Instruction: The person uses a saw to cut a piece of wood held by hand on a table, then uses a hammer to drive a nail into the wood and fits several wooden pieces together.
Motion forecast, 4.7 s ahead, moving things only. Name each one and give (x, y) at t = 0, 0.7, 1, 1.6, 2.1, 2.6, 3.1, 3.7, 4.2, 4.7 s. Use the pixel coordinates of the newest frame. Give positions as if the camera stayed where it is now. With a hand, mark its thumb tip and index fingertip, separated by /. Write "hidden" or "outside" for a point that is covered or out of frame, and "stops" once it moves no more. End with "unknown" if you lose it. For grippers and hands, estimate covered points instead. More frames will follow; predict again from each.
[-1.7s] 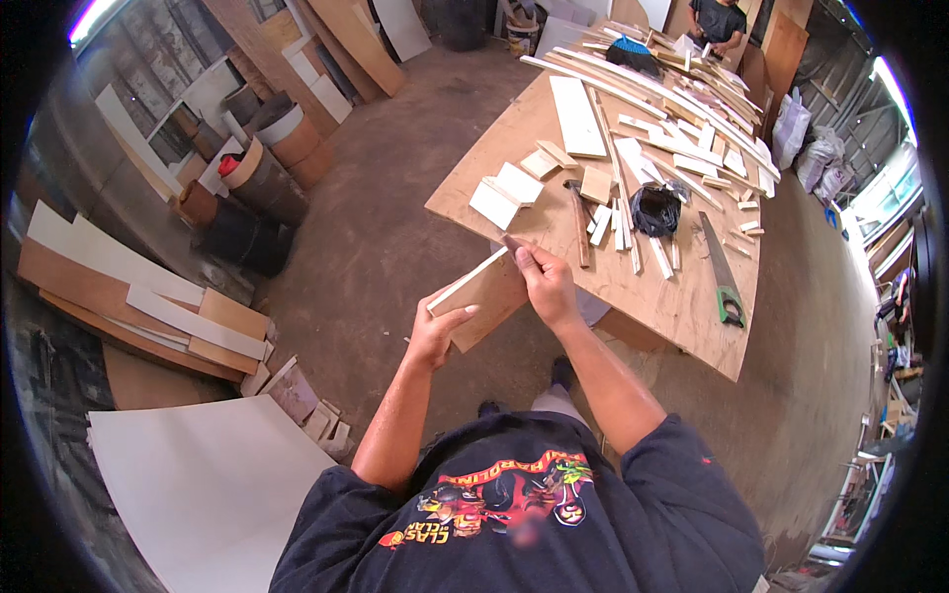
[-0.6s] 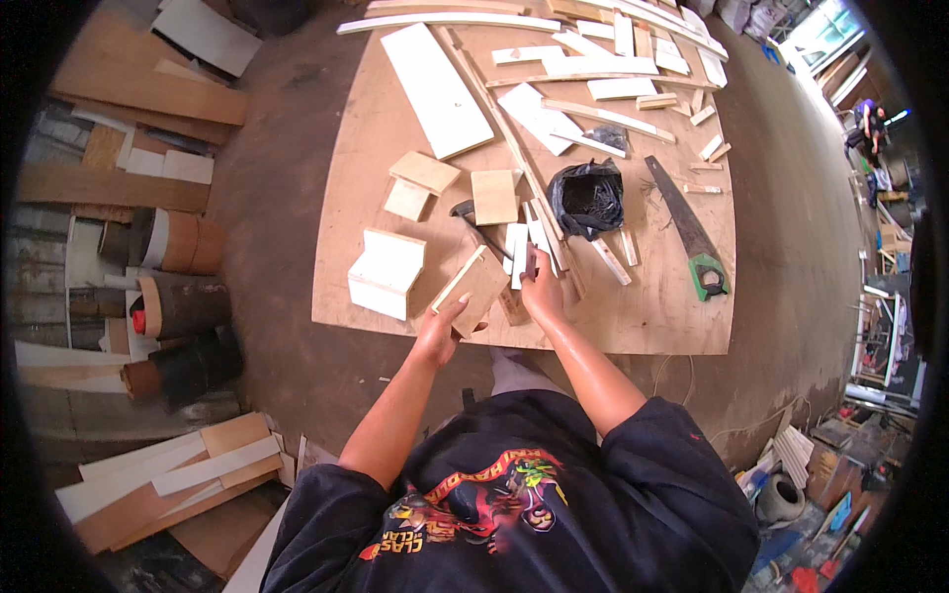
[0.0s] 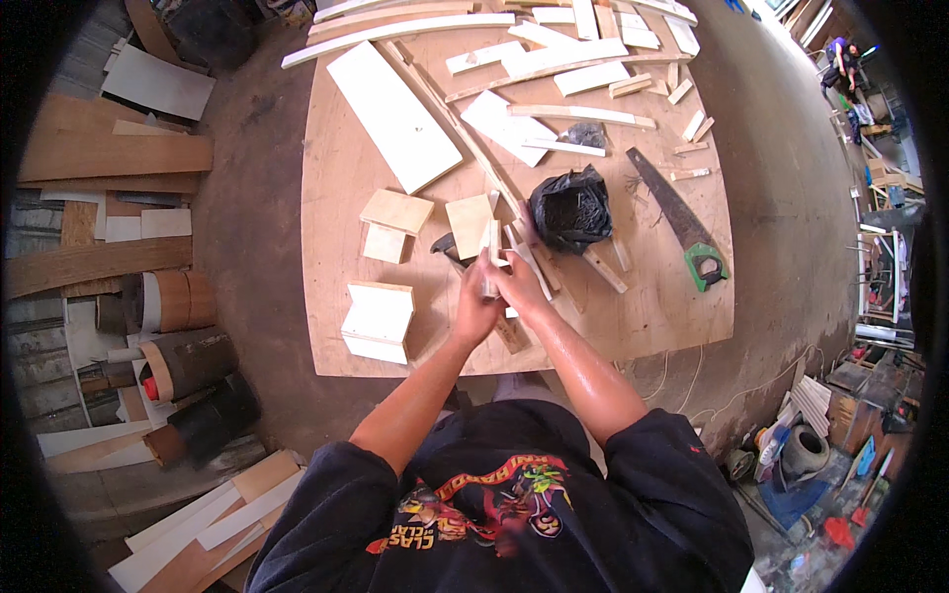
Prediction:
small white-faced plywood board: (492, 255) (382, 305) (350, 310) (363, 294) (368, 278) (380, 302) (416, 259) (411, 278) stops
left hand: (508, 295)/(486, 249) (362, 296)/(360, 268) (331, 296)/(324, 274) (324, 276)/(337, 267) (346, 285)/(360, 281) (361, 287)/(376, 264) (366, 257)/(388, 270) (370, 272)/(386, 281) stops
right hand: (485, 261)/(492, 263) (396, 316)/(401, 300) (362, 316)/(370, 290) (388, 302)/(405, 278) (391, 299)/(406, 290) (402, 299)/(405, 297) (433, 270)/(435, 269) (430, 289)/(429, 287) (432, 297)/(431, 293) (436, 294)/(433, 293)

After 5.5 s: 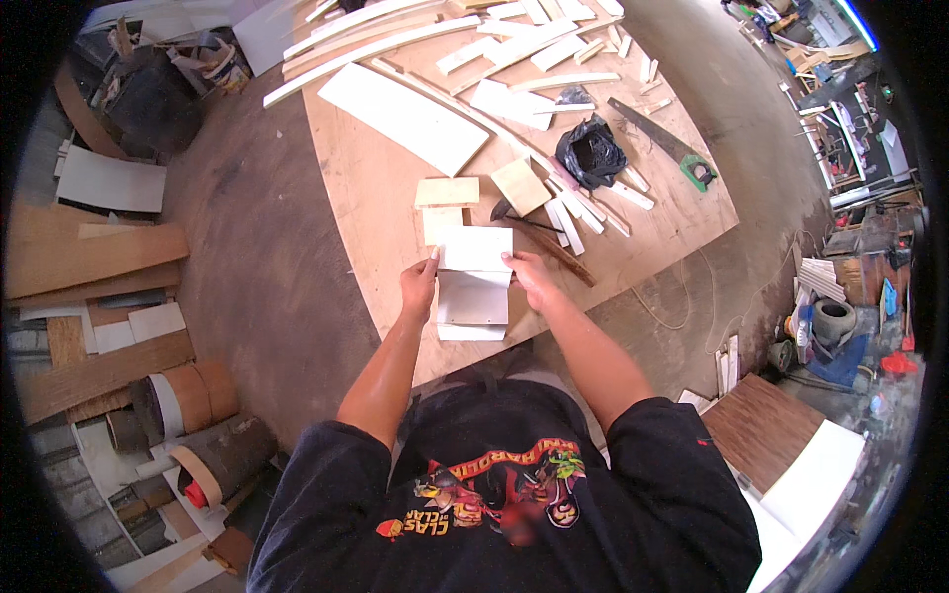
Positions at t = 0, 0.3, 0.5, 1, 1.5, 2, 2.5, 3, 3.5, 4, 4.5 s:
small white-faced plywood board: (474, 249) (479, 242) (491, 240) (562, 258) (626, 257) (578, 263) (491, 234) (477, 245) (476, 247) (470, 252) (469, 255)
left hand: (436, 253)/(441, 267) (440, 248)/(439, 267) (453, 252)/(457, 277) (542, 275)/(519, 265) (618, 273)/(595, 262) (555, 276)/(535, 267) (460, 244)/(451, 240) (443, 250)/(438, 251) (443, 249)/(441, 250) (435, 257)/(435, 257) (435, 262)/(435, 263)
right hand: (501, 255)/(496, 258) (506, 251)/(503, 247) (530, 258)/(523, 240) (595, 256)/(585, 248) (650, 250)/(645, 246) (611, 268)/(605, 258) (527, 244)/(519, 245) (506, 245)/(506, 256) (505, 250)/(503, 259) (500, 252)/(497, 262) (500, 255)/(498, 267)

